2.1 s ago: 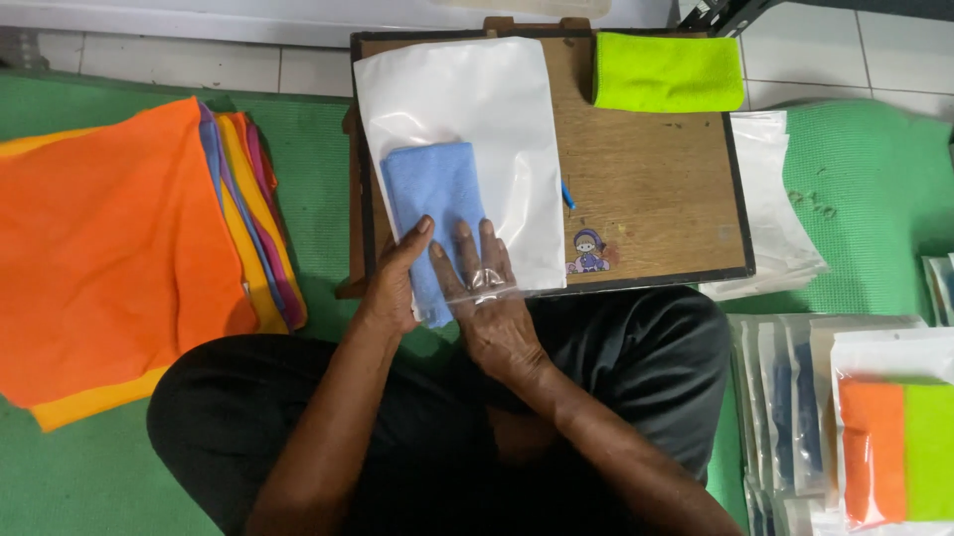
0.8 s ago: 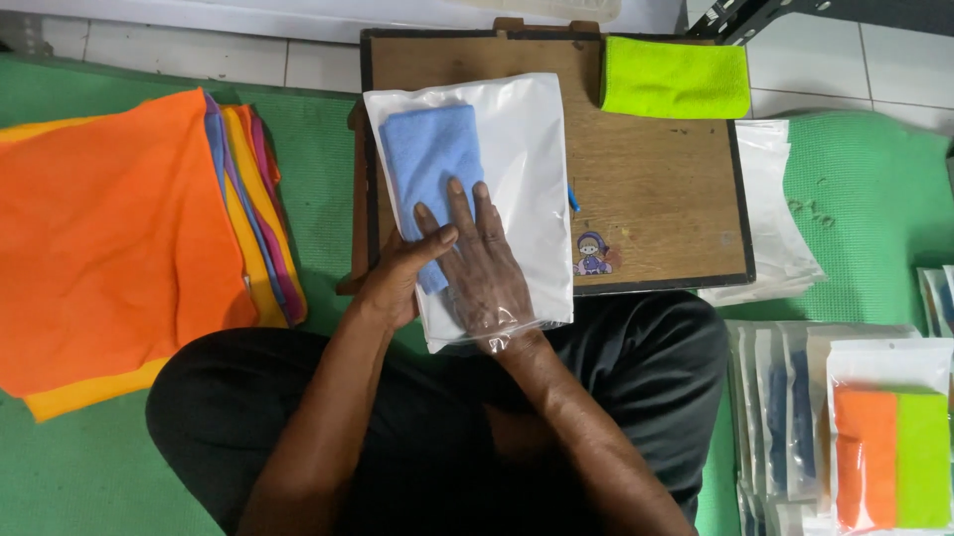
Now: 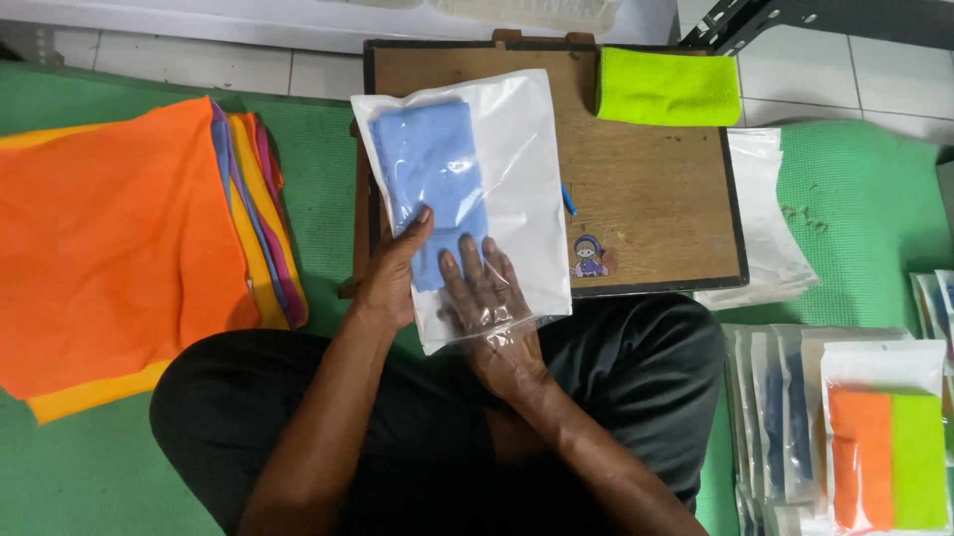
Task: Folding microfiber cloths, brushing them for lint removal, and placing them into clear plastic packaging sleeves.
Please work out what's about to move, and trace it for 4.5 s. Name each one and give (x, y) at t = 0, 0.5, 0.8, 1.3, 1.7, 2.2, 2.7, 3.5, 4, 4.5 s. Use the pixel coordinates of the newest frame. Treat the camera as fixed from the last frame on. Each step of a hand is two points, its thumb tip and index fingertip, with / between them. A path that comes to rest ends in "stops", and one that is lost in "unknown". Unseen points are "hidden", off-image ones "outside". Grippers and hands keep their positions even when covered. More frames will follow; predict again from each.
clear plastic sleeve with white backing: (470, 205) (453, 200) (447, 188) (438, 199) (459, 199) (480, 205) (513, 255) stops
folded blue microfiber cloth: (432, 191) (414, 182) (414, 173) (419, 182) (433, 174) (466, 185) (514, 262) stops
folded lime green microfiber cloth: (668, 88) (668, 88) (668, 88) (668, 88) (676, 80) (674, 101) (596, 372) (578, 444) (588, 474) (579, 458)
left hand: (425, 215)/(429, 214) (438, 229)/(420, 203) (446, 240)/(426, 210) (433, 235)/(357, 160) (425, 258)/(435, 202) (453, 287)/(479, 240) (545, 376)/(541, 348) (527, 398)/(520, 376) (458, 440)/(478, 365) (544, 450)/(529, 387)
right hand: (433, 311)/(436, 256) (440, 300)/(458, 241) (456, 297)/(459, 241) (641, 189)/(629, 185) (676, 123)/(668, 69) (667, 122)/(680, 98) (601, 411)/(639, 342) (588, 410)/(576, 388) (586, 466)/(577, 457) (628, 447)/(594, 375)

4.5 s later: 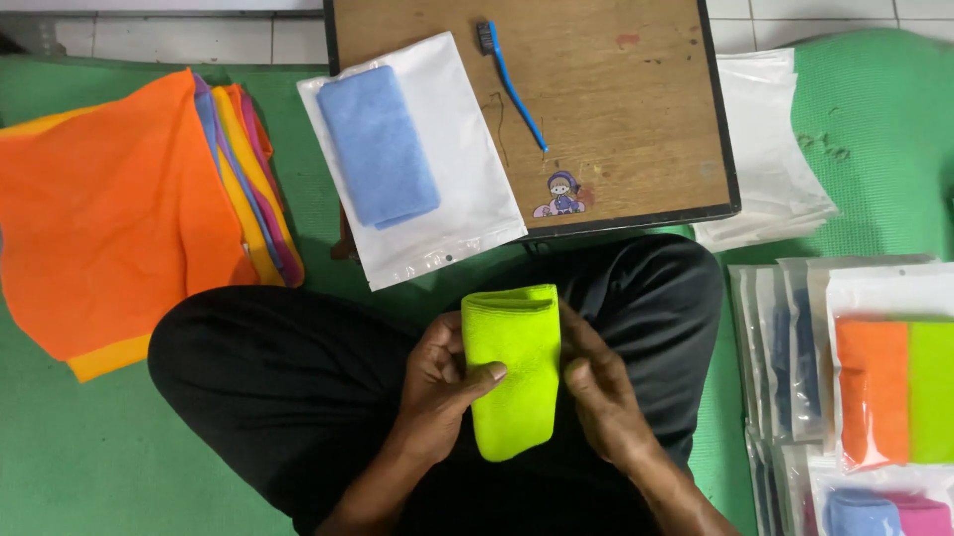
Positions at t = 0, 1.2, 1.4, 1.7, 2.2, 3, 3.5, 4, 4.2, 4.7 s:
clear plastic sleeve with white backing: (411, 159) (416, 163) (415, 165) (432, 165) (430, 180) (417, 177) (398, 173) (386, 171) stops
folded blue microfiber cloth: (377, 146) (377, 146) (377, 146) (377, 146) (404, 182) (379, 173) (359, 167) (352, 164) (354, 166) (362, 173)
folded lime green microfiber cloth: (511, 371) (489, 327) (487, 314) (500, 283) (500, 276) (499, 264) (480, 226) stops
left hand: (499, 378)/(487, 321) (435, 261)/(446, 242) (440, 269)/(447, 246) (453, 274)/(461, 263) (468, 276)/(480, 270) (457, 233)/(449, 178) (457, 228)/(440, 164) (464, 230)/(443, 153) stops
right hand: (571, 366)/(553, 308) (483, 292)/(488, 285) (484, 277)/(496, 276) (527, 244)/(547, 258) (529, 237)/(545, 256) (514, 259)/(530, 247) (501, 230)/(515, 201) (475, 272)/(491, 178) (457, 279)/(488, 165) (464, 281)/(489, 170)

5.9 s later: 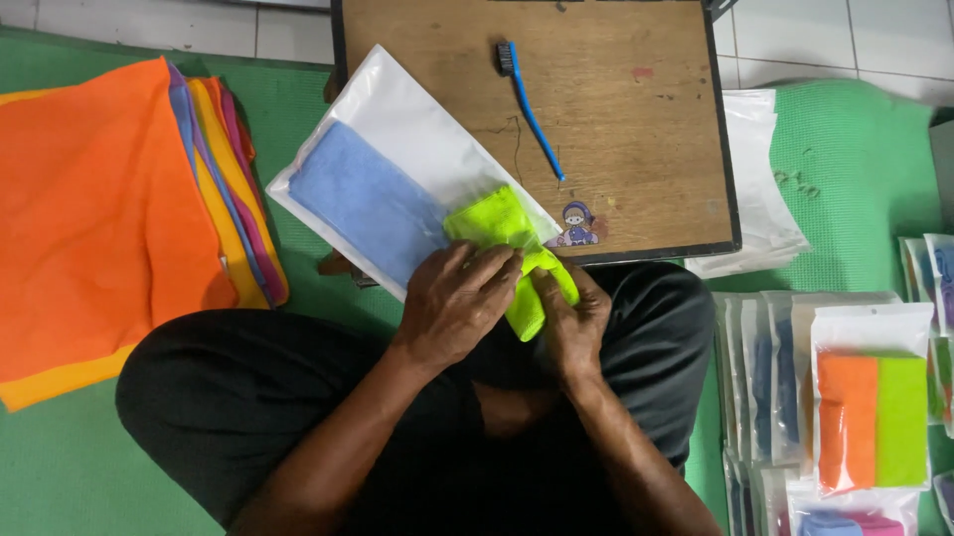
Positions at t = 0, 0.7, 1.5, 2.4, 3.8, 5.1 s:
folded blue microfiber cloth: (371, 205) (363, 205) (392, 222) (403, 217) (448, 237) (442, 223)
folded lime green microfiber cloth: (513, 259) (519, 242) (515, 235) (515, 235) (515, 235) (519, 126)
left hand: (515, 267)/(522, 260) (430, 202)/(431, 165) (324, 157)/(318, 153) (328, 161)/(322, 153) (288, 162)/(288, 166) (476, 227)/(464, 190)
right hand: (534, 271)/(536, 270) (555, 254)/(579, 215) (505, 282)/(494, 269) (472, 240)/(476, 253) (526, 249)/(523, 219) (521, 201)/(518, 199)

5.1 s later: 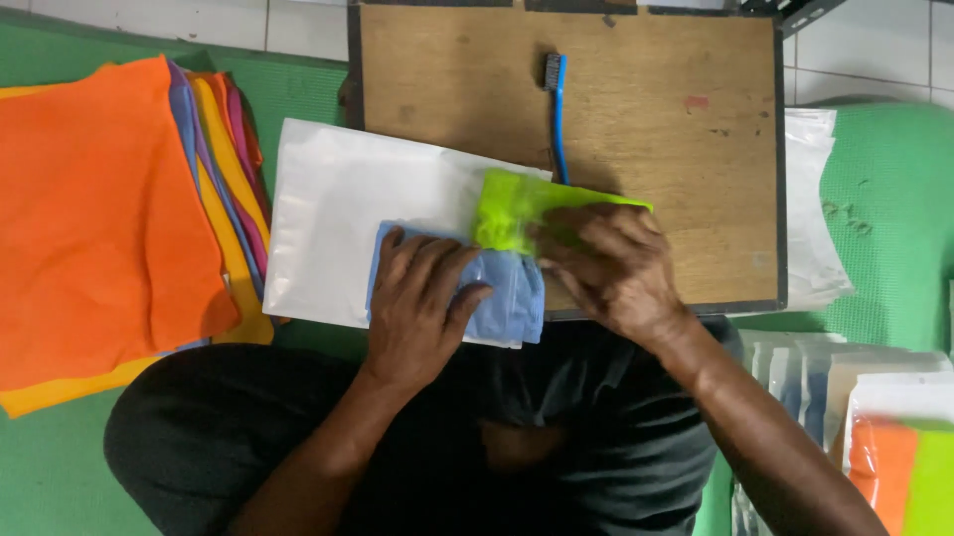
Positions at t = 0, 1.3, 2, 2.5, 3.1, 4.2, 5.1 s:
clear plastic sleeve with white backing: (405, 234) (406, 239) (385, 233) (382, 239) (372, 245) (375, 254) (437, 190)
folded blue microfiber cloth: (456, 283) (448, 291) (439, 288) (438, 291) (430, 295) (428, 301) (421, 257)
folded lime green microfiber cloth: (560, 217) (567, 254) (544, 245) (531, 251) (511, 244) (509, 238) (515, 204)
left hand: (493, 284)/(482, 242) (526, 257)/(538, 230) (530, 260)/(544, 240) (527, 255)/(538, 235) (523, 264)/(552, 246) (511, 255)/(533, 237) (556, 302)/(578, 292)
right hand: (546, 260)/(542, 254) (603, 270)/(591, 220) (580, 236)/(566, 202) (572, 260)/(560, 229) (555, 251)/(543, 227) (537, 263)/(548, 239) (538, 268)/(533, 248)

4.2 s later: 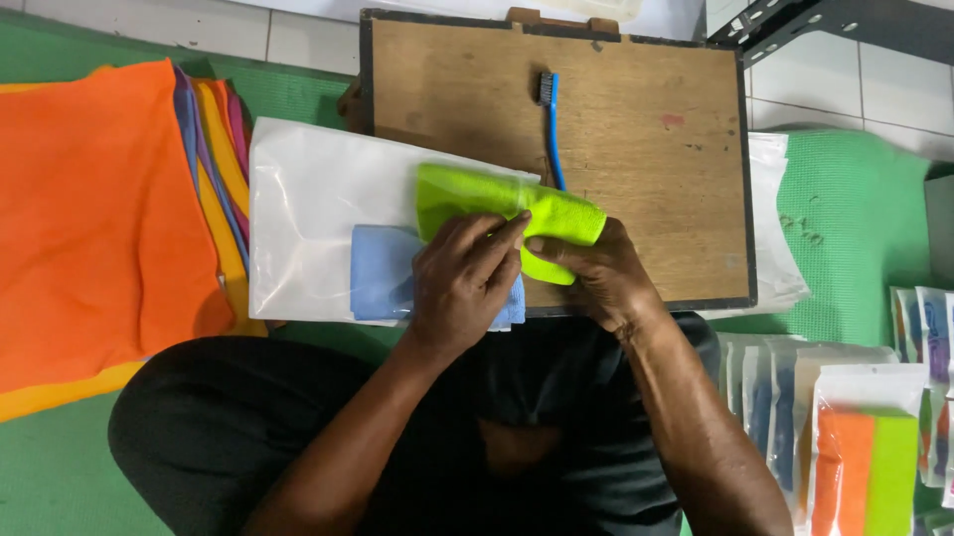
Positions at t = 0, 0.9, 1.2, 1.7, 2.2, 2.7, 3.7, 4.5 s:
clear plastic sleeve with white backing: (385, 229) (444, 172) (443, 184) (446, 187) (452, 183) (451, 187) (445, 179) (455, 181)
folded blue microfiber cloth: (432, 275) (427, 235) (436, 237) (432, 240) (435, 235) (442, 234) (440, 231) (448, 228)
folded lime green microfiber cloth: (508, 219) (510, 194) (509, 212) (507, 213) (497, 188) stops
left hand: (510, 235)/(531, 216) (551, 279)/(572, 267) (440, 219)/(384, 168) (441, 222)/(405, 167) (444, 222)/(413, 167) (448, 207)/(414, 159) (439, 198)/(430, 146) (443, 200)/(436, 147)
right hand: (531, 248)/(540, 228) (529, 257)/(524, 239) (529, 272)/(529, 245) (550, 282)/(551, 277) (533, 253)/(533, 260) (538, 305)/(528, 315) (520, 291)/(509, 301) (491, 321)/(481, 306)

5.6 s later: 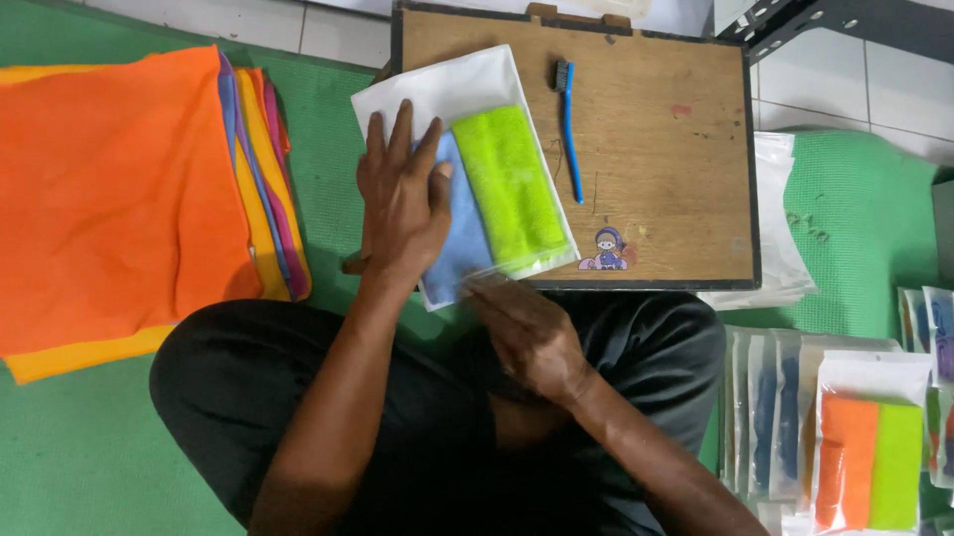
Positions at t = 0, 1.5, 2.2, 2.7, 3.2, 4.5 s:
clear plastic sleeve with white backing: (468, 176) (487, 154) (478, 152) (478, 146) (476, 145) (481, 168)
folded blue microfiber cloth: (447, 217) (459, 176) (439, 174) (441, 149) (429, 115) (448, 133)
folded lime green microfiber cloth: (508, 186) (529, 172) (518, 168) (516, 144) (507, 113) (518, 141)
left hand: (445, 172)/(441, 124) (455, 254)/(419, 221) (467, 272)/(480, 257) (479, 262)/(483, 263) (481, 268)/(474, 223) (441, 157)/(455, 107)
right hand: (483, 320)/(465, 296) (486, 244)/(490, 236) (469, 255)/(438, 202) (472, 237)/(447, 165) (464, 190)/(435, 120) (460, 229)/(459, 185)

